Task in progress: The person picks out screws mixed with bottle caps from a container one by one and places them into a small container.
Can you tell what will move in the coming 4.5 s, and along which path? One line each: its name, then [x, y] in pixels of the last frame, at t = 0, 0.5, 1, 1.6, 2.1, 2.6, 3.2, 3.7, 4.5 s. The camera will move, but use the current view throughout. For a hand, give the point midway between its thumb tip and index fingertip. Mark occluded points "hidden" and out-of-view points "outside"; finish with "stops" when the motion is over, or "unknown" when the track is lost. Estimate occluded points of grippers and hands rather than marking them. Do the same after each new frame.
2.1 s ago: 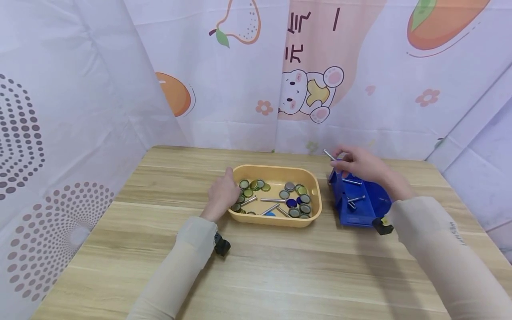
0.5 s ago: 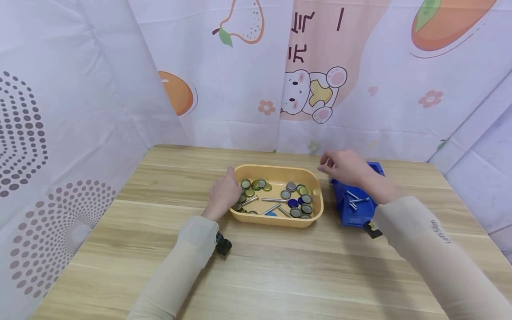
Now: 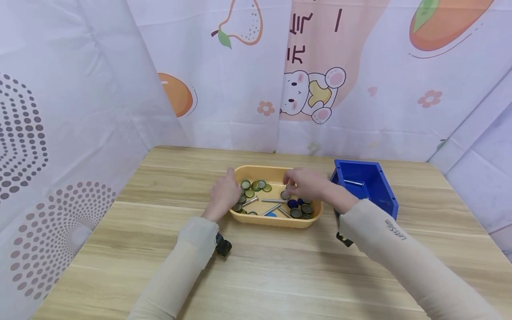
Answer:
silver screw: [274, 201] [274, 201] [275, 201] [275, 205] [276, 204] [279, 199] [285, 183] [299, 170] [334, 157]
right hand: [289, 190] [278, 206] [279, 208] [281, 210] [281, 209] [283, 202] [291, 189] [305, 175] [341, 163]

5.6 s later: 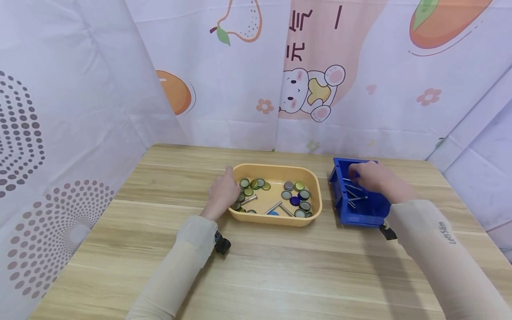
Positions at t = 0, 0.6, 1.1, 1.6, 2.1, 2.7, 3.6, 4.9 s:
silver screw: [274, 207] [274, 207] [274, 207] [274, 207] [273, 209] [267, 208] [268, 205] [278, 183]
right hand: [358, 179] [342, 167] [298, 185] [276, 201] [274, 210] [275, 213] [276, 207] [288, 191]

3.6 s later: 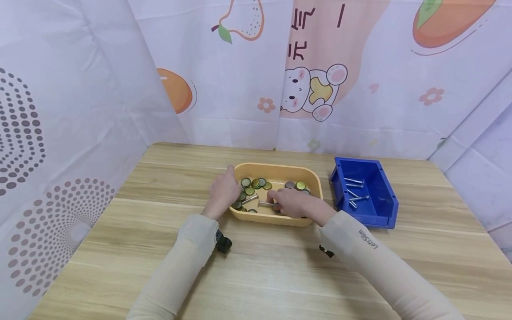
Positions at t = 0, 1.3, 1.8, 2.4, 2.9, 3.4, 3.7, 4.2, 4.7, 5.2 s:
silver screw: [269, 204] [279, 182] [295, 173] [323, 162] [350, 158] [358, 164] [355, 171] [357, 189] stops
right hand: [277, 207] [289, 190] [306, 180] [332, 168] [360, 164] [371, 170] [368, 175] [348, 165] [305, 189] [294, 215]

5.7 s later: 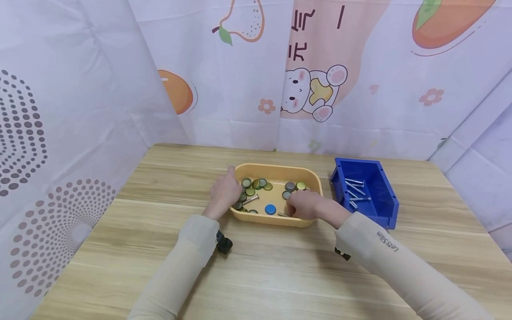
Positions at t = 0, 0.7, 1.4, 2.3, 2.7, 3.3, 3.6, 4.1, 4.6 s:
silver screw: [285, 214] [283, 201] [280, 194] [281, 191] [288, 184] [311, 167] [332, 164] [348, 168] [356, 186]
right hand: [300, 216] [293, 211] [287, 203] [290, 198] [296, 190] [320, 172] [340, 169] [357, 173] [363, 181]

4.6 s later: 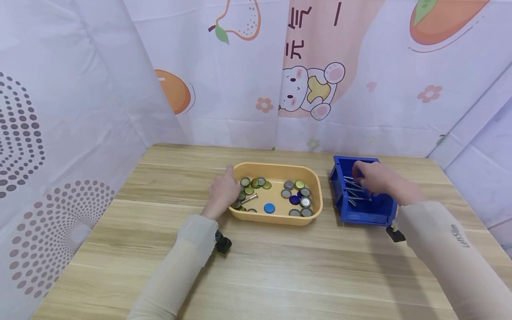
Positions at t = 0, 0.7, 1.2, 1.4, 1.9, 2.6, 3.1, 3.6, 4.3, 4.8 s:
silver screw: [250, 198] [250, 198] [250, 198] [250, 198] [250, 198] [250, 205] [254, 207] [256, 207] [263, 191] [276, 181]
right hand: [362, 179] [336, 164] [298, 168] [280, 178] [259, 198] [253, 208] [259, 210] [261, 212] [269, 197] [282, 188]

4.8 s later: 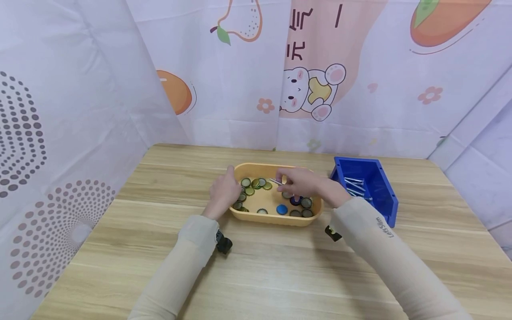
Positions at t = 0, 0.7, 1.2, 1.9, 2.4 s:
silver screw: [277, 182] [312, 164] [346, 164] [356, 190] [358, 198]
right hand: [283, 189] [318, 171] [352, 171] [366, 193] [363, 186]

